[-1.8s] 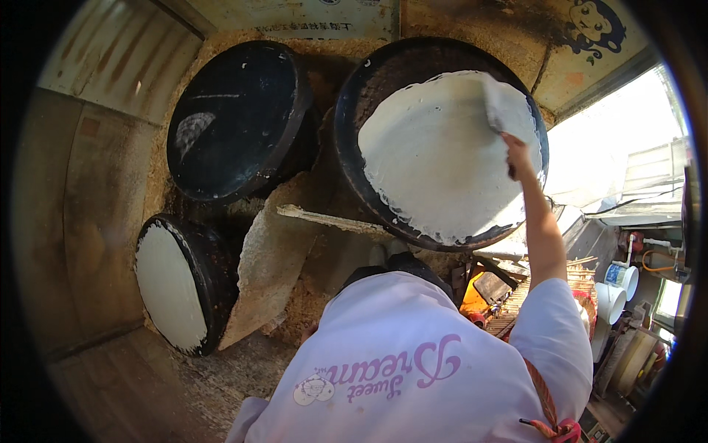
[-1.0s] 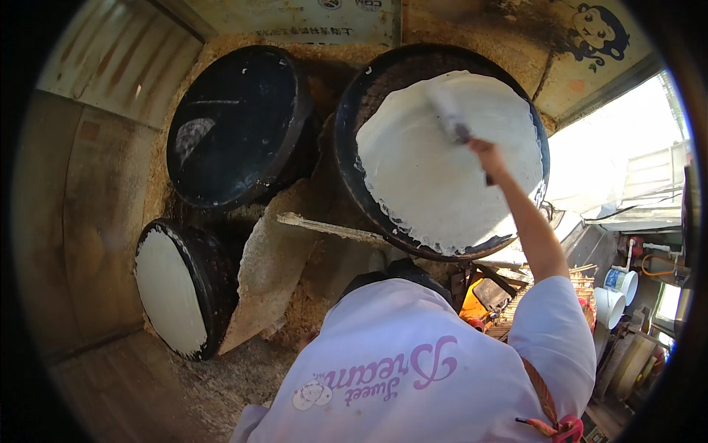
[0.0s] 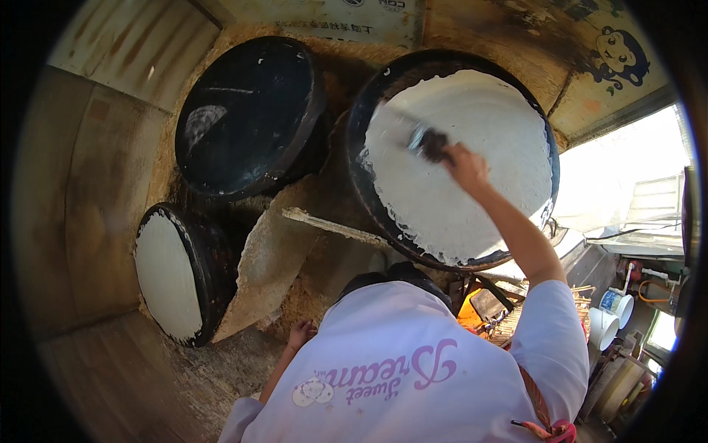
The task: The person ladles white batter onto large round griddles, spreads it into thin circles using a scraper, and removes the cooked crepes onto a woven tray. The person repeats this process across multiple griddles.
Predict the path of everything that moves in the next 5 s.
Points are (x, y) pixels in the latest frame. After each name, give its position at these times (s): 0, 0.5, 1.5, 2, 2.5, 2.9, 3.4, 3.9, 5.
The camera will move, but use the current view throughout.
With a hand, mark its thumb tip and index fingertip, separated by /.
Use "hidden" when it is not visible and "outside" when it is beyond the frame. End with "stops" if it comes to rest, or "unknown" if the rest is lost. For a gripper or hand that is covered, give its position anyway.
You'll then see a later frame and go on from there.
flat metal scraper: (418, 137) (475, 98) (391, 141) (486, 85) (490, 83) (407, 79) (270, 383) (286, 352) (472, 237)
left hand: (308, 321)/(311, 321) (312, 334)/(315, 332) (312, 326)/(314, 326) (315, 335)/(316, 335) (324, 329)/(327, 327) (329, 353)/(331, 350) (372, 409)/(375, 403) (386, 420)/(389, 415) (333, 413)/(337, 412)
right hand: (445, 163)/(445, 151) (489, 122)/(487, 124) (435, 157)/(433, 143) (496, 108)/(499, 110) (497, 100)/(499, 98) (450, 100)/(440, 87) (293, 363)/(264, 366) (308, 340)/(296, 334) (492, 290)/(491, 261)

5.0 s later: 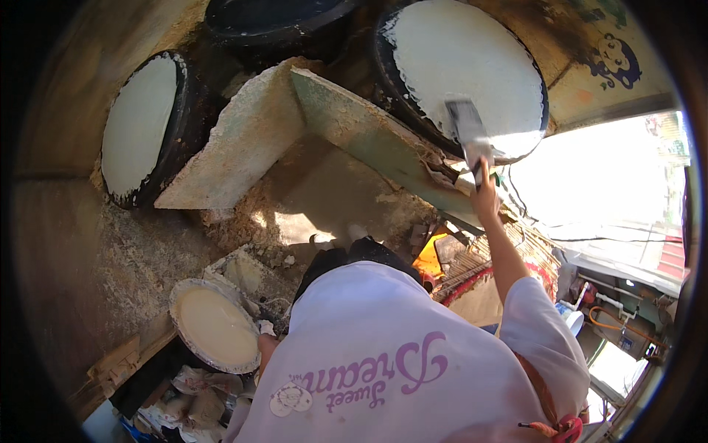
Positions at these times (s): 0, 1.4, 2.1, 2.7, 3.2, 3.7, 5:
flat metal scraper: (469, 133) (221, 279) (202, 247) (302, 18) (348, 7) outside (278, 22)
long-handled metal ladle: hidden (238, 331) (217, 322) (222, 53) outside outside hidden
left hand: (264, 334)/(269, 333) (272, 358)/(278, 351) (247, 365)/(255, 360) (208, 104)/(218, 109) (218, 31)/(218, 30) (199, 7)/(202, 8) (198, 287)/(200, 281)
right hand: (479, 195)/(483, 161) (234, 261)/(220, 258) (219, 230)/(214, 218) (328, 31)/(331, 19) (356, 26)/(370, 19) (351, 20)/(362, 18) (303, 32)/(303, 23)

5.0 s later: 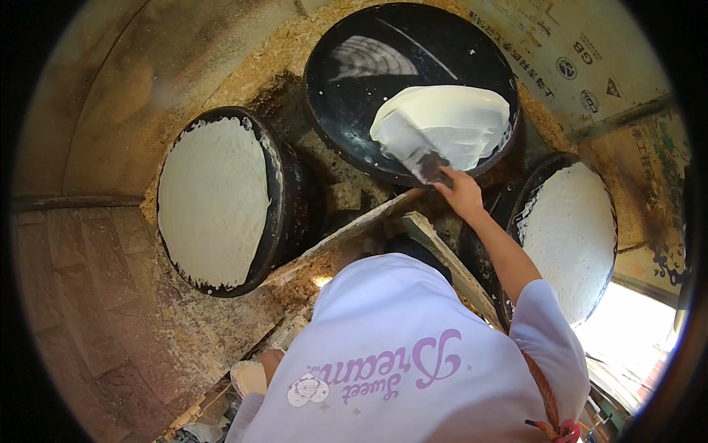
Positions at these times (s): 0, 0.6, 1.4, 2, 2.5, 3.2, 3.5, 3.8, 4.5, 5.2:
flat metal scraper: (412, 148) (420, 132) (386, 134) (393, 122) (486, 78) (478, 69) (369, 112) (494, 67) (492, 58) (476, 49)
right hand: (440, 184)/(442, 167) (439, 170)/(444, 156) (425, 162)/(424, 144) (421, 153)/(423, 137) (489, 104)/(491, 107) (484, 92)/(486, 95) (415, 129)/(412, 114) (499, 89)/(506, 89) (502, 78)/(508, 79) (489, 68)/(496, 66)

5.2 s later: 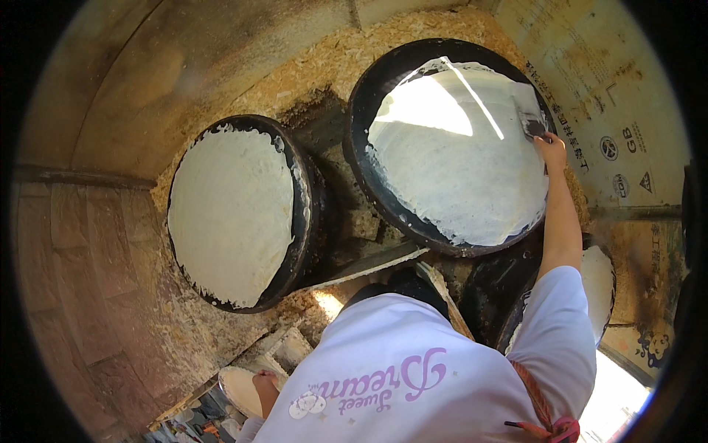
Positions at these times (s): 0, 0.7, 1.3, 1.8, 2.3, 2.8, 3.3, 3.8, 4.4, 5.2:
flat metal scraper: (529, 113) (515, 99) (426, 92) (442, 87) (510, 81) (429, 85) (424, 61) (253, 366) (293, 309) (470, 188)
long-handled metal ladle: hidden hidden hidden hidden hidden hidden hidden (275, 408) (275, 408) (266, 396)
left hand: (258, 375)/(258, 373) (257, 375)/(259, 376) (258, 376)/(257, 376) (258, 378)/(257, 378) (259, 382)/(259, 382) (260, 385)/(259, 386) (268, 401)/(267, 404) (301, 427)/(302, 421) (304, 415)/(308, 418) (270, 395)/(277, 399)
right hand: (537, 137)/(543, 135) (524, 124)/(529, 118) (463, 122)/(465, 110) (463, 107)/(466, 105) (514, 96)/(521, 96) (459, 102)/(461, 94) (457, 81)/(452, 68) (282, 348)/(252, 345) (321, 327)/(321, 314) (501, 253)/(500, 223)

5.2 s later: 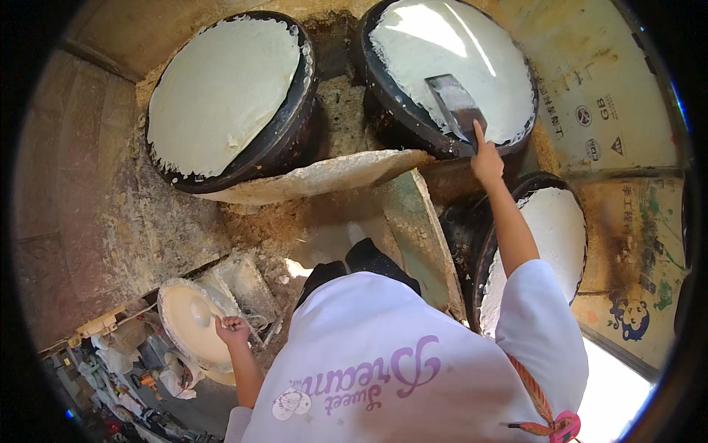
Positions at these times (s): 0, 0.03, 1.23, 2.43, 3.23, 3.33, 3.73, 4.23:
flat metal scraper: (456, 107) (455, 111) (243, 343) (470, 342) hidden hidden hidden hidden
long-handled metal ladle: (210, 316) (209, 317) (226, 363) hidden hidden hidden hidden hidden
thin metal hook rod: hidden hidden hidden (444, 392) (497, 262) (502, 228) (506, 167) (486, 191)
left hand: (215, 316)/(222, 321) (213, 317)/(221, 322) (248, 403)/(247, 402) (305, 310)/(311, 298) (316, 279)/(320, 268) (309, 272)/(312, 260) (299, 246)/(301, 236) (309, 241)/(313, 230)
right hand: (485, 159)/(485, 126) (481, 167)/(481, 133) (270, 343)/(249, 334) (404, 386)/(415, 387) (465, 300)/(458, 307) (478, 265)/(472, 268) (497, 174)/(491, 173) (473, 201)/(468, 205)

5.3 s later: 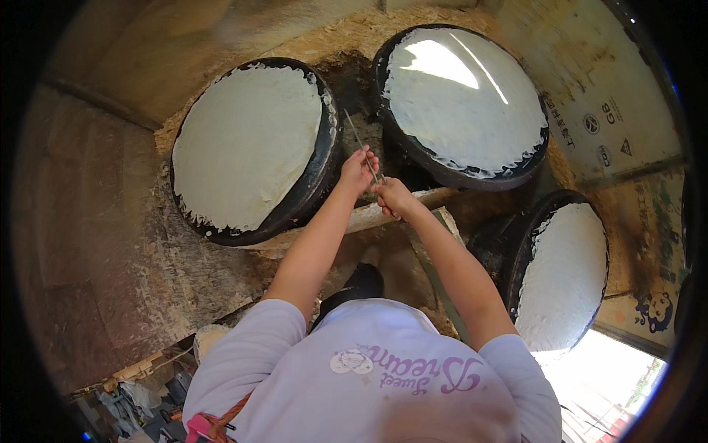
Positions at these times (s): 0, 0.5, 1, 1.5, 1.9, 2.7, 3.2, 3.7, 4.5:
thin metal hook rod: (361, 146) (360, 201) (358, 279) (507, 257) (539, 253) (486, 358) (504, 330) (490, 264) (505, 293)
left hand: (363, 152)/(369, 148) (364, 201)/(369, 207) (346, 258)/(355, 266) (392, 300)/(397, 302) (365, 315)/(368, 314) (402, 328)/(404, 329) (408, 313)/(410, 314) (363, 263)/(364, 272) (432, 307)/(428, 317)
right hand: (377, 192)/(380, 199) (384, 254)/(388, 252) (388, 299)/(392, 296) (482, 280)/(483, 285) (531, 257)/(534, 269) (470, 389)/(468, 398) (472, 382)/(477, 384) (476, 294)/(470, 292) (465, 346)/(469, 350)

